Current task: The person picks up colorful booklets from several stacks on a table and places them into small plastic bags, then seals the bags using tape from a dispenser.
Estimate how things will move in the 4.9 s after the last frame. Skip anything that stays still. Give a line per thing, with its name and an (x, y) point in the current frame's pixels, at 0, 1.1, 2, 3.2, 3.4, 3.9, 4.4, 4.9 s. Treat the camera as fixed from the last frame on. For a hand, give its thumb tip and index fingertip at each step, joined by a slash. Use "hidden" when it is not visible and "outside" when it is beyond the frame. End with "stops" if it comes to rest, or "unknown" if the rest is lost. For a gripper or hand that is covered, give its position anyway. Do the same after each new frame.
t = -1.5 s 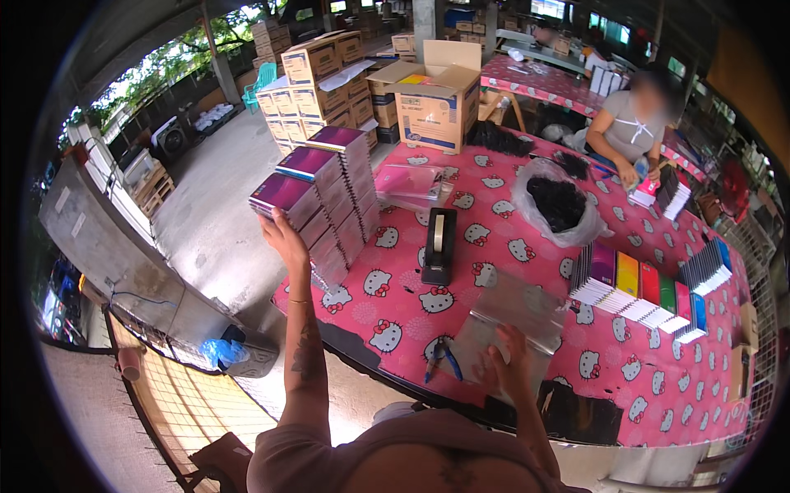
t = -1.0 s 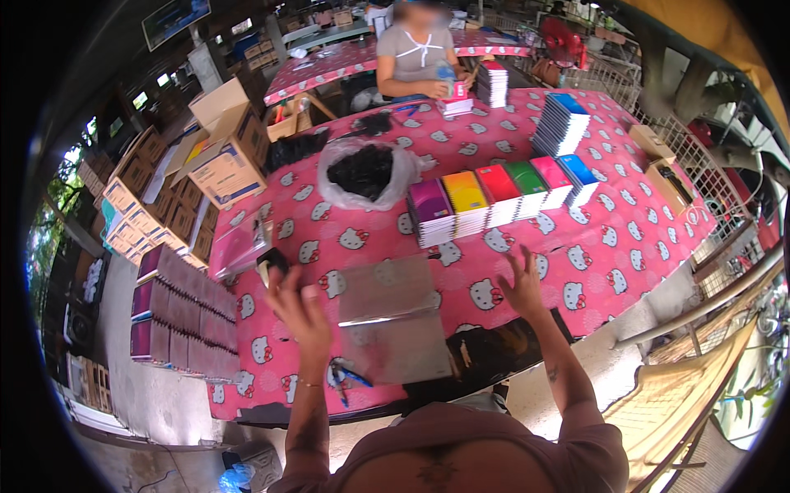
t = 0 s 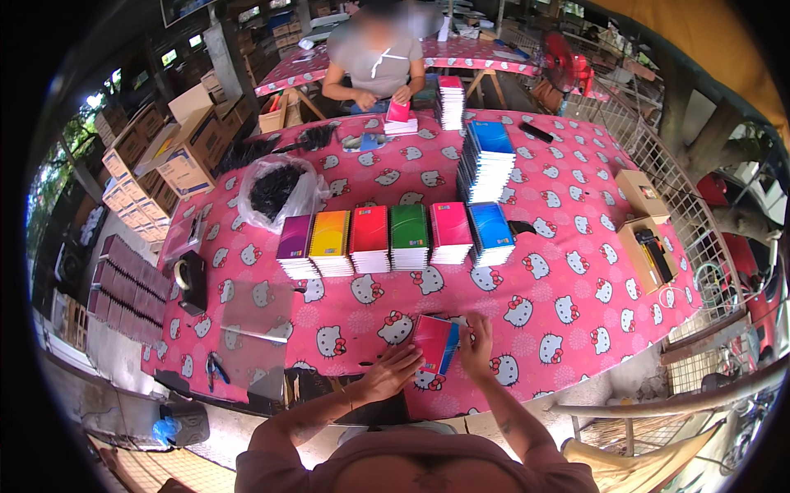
bundle of assorted spiral booklets: (434, 344) (426, 360) (426, 363) (422, 351) (433, 351) (427, 351) (421, 347) (405, 354)
red spiral booklet: hidden hidden (370, 230) (398, 261) (429, 344) (428, 344) hidden hidden
purple spiral booklet: (294, 237) (294, 237) (294, 237) (294, 237) (294, 237) (301, 231) (414, 340) (402, 349)
left hand: (410, 369)/(419, 354) (335, 260)/(338, 241) (427, 321)/(420, 324) (377, 293)/(392, 280) (405, 366)/(413, 354) (317, 248)/(309, 223) (419, 372)/(421, 360) (384, 360)/(386, 334)
right hand: (458, 329)/(464, 314) (416, 314)/(416, 301) (430, 337)/(423, 313) (450, 346)/(432, 339) (463, 339)/(471, 321) (439, 356)/(467, 329) (443, 347)/(453, 334) (410, 345)/(416, 333)

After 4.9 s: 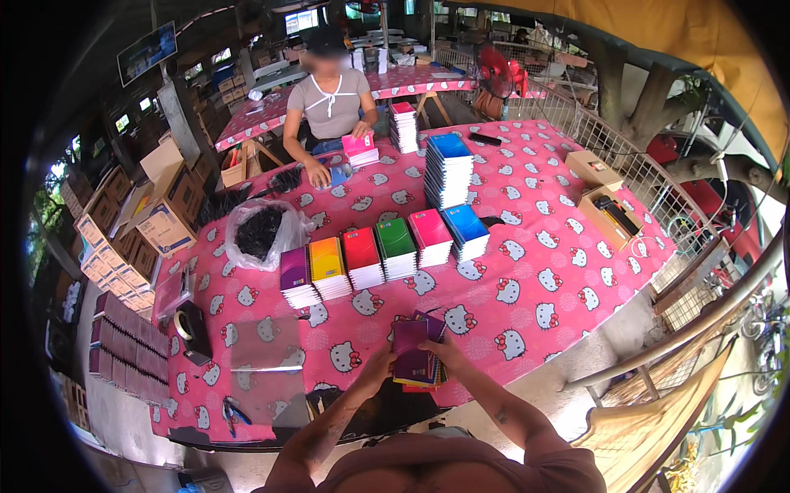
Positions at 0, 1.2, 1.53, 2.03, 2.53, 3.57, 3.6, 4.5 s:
bundle of assorted spiral booklets: (417, 350) (338, 393) (343, 392) (309, 390) (265, 363) stops
clear plastic wrapper: (268, 369) (268, 369) (268, 369) (268, 369) (268, 369) (253, 386) (253, 386) (254, 365)
left hand: (398, 363)/(394, 338) (354, 410)/(335, 370) (347, 408)/(329, 364) (313, 389)/(298, 373) (258, 347)/(255, 360) (239, 414)/(233, 411) (242, 417)/(237, 415) (247, 326)/(247, 322)
right hand: (419, 342)/(421, 332) (336, 410)/(355, 363) (346, 406)/(358, 373) (323, 392)/(336, 359) (285, 355)/(295, 362) (278, 393)/(278, 389) (276, 388)/(277, 384) (256, 393)/(254, 374)

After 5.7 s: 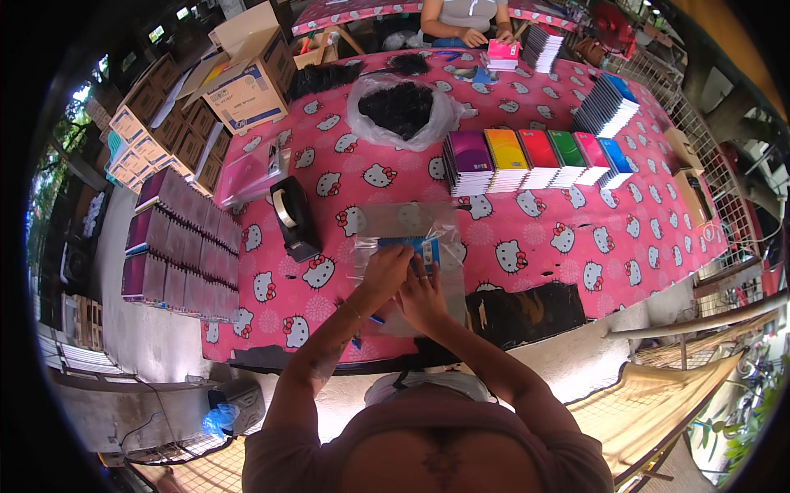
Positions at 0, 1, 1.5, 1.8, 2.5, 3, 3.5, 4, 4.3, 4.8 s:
clear plastic wrapper: (409, 259) (401, 261) (397, 261) (408, 259) (415, 258) (415, 270) (399, 279) (405, 271) (409, 267) (416, 267)
left hand: (406, 264)/(405, 260) (359, 266)/(351, 251) (297, 261)/(298, 258) (379, 254)/(377, 256) (417, 277)/(416, 260) (293, 245)/(285, 239) (292, 258)/(293, 254) (379, 259)/(385, 251) (403, 245)/(411, 226) (401, 264)/(399, 240)
right hand: (396, 295)/(396, 272) (426, 276)/(420, 263) (419, 282)/(416, 261) (420, 283)/(418, 263) (409, 219)/(405, 222) (433, 260)/(424, 243) (400, 274)/(391, 252) (428, 250)/(427, 218) (429, 285)/(412, 260) (419, 258)/(406, 238)

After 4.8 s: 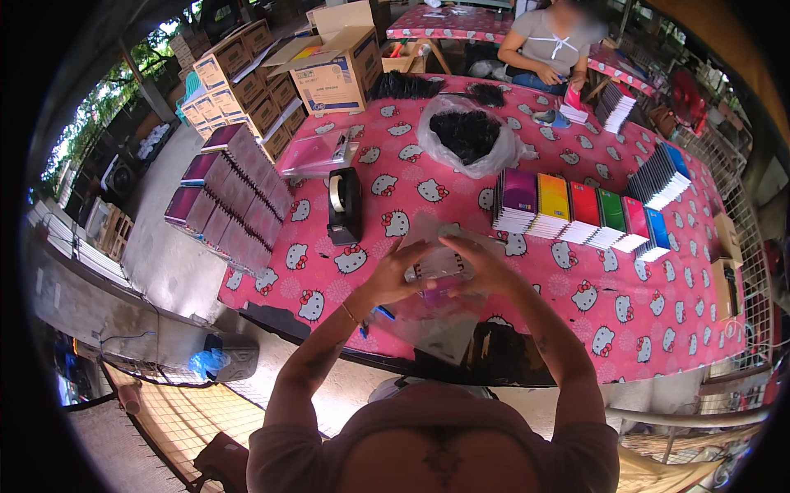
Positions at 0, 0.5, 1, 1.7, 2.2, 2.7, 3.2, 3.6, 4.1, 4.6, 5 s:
bundle of assorted spiral booklets: (439, 274) (440, 271) (435, 274) (439, 269) (436, 277) (448, 291) (434, 296) (432, 298) (442, 300) (447, 300) (448, 305)
clear plastic wrapper: (439, 276) (440, 273) (435, 277) (438, 271) (433, 283) (448, 291) (434, 299) (429, 297) (441, 300) (446, 300) (447, 305)
left hand: (429, 273)/(434, 251) (438, 263)/(436, 235) (333, 222)/(334, 224) (441, 252)/(439, 248) (448, 281)/(441, 234) (343, 224)/(332, 217) (333, 231)/(332, 233) (426, 273)/(434, 268) (461, 280)/(474, 265) (441, 291)/(449, 264) (444, 302)/(447, 287)
right hand: (448, 273)/(442, 251) (450, 260)/(455, 233) (444, 267)/(436, 251) (449, 266)/(462, 232) (446, 301)/(437, 297) (453, 305)/(471, 264) (441, 301)/(450, 275) (432, 301)/(438, 273) (449, 321)/(450, 294) (459, 292)/(459, 265) (459, 304)/(462, 277)

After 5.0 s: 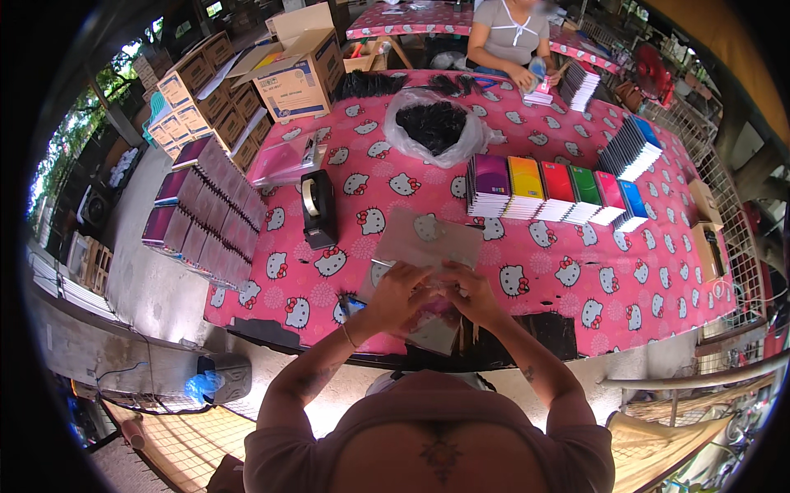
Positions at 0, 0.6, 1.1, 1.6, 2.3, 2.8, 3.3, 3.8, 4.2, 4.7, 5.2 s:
bundle of assorted spiral booklets: (433, 293) (437, 285) (427, 287) (438, 286) (258, 311) (224, 305) (248, 302) stops
clear plastic wrapper: (432, 293) (434, 285) (426, 287) (437, 286) (258, 311) (224, 305) (248, 302) stops
left hand: (429, 292)/(430, 277) (370, 227)/(357, 218) (294, 248)/(293, 248) (434, 266)/(428, 261) (254, 315)/(253, 310) (206, 308)/(200, 316) (607, 227)/(611, 205) (613, 237)/(611, 226) (545, 206)/(548, 182) (584, 255)/(587, 237) (556, 207)/(559, 186)
right hand: (444, 293)/(444, 265) (444, 276)/(448, 257) (437, 279)/(432, 257) (448, 275)/(455, 250) (442, 278)/(438, 261) (480, 286)/(489, 265) (635, 230)/(639, 213) (598, 284)/(596, 274) (589, 230)/(588, 213) (596, 237)/(596, 224) (605, 215)/(603, 201)

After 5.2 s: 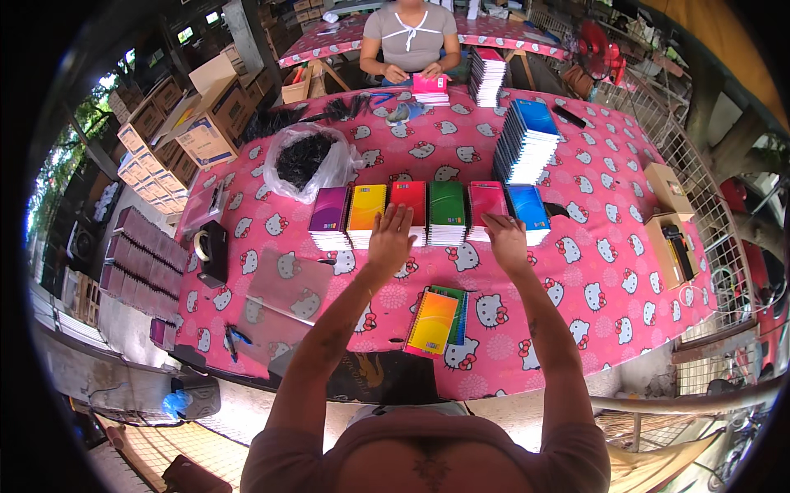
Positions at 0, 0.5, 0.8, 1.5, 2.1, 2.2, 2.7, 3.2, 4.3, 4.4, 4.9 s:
bundle of assorted spiral booklets: (437, 322) (437, 328) (435, 327) (435, 327) (435, 327) (435, 327) (432, 325) (366, 356) (311, 333) (307, 334) (278, 301)
yellow spiral booklet: (367, 207) (367, 207) (365, 205) (431, 330) (431, 330) (431, 330) hidden hidden hidden hidden hidden
purple spiral booklet: hidden hidden hidden (324, 209) (343, 205) (328, 213) (335, 213) stops
left hand: (411, 232)/(411, 209) (460, 314)/(440, 309) (370, 231)/(374, 211) (331, 217)/(302, 207) (320, 209)/(324, 204) (298, 228)/(298, 216) (418, 319)/(414, 302) (340, 369)/(337, 346) (303, 357)/(296, 318) (306, 351)/(282, 313) (256, 290)/(268, 298)
right hand: (489, 232)/(484, 215) (466, 299)/(449, 292) (451, 234)/(444, 218) (473, 320)/(478, 302) (422, 227)/(415, 214) (423, 232)/(417, 217) (459, 323)/(464, 317) (373, 337)/(367, 337) (302, 354)/(317, 321) (306, 351)/(320, 319) (314, 335)/(322, 295)

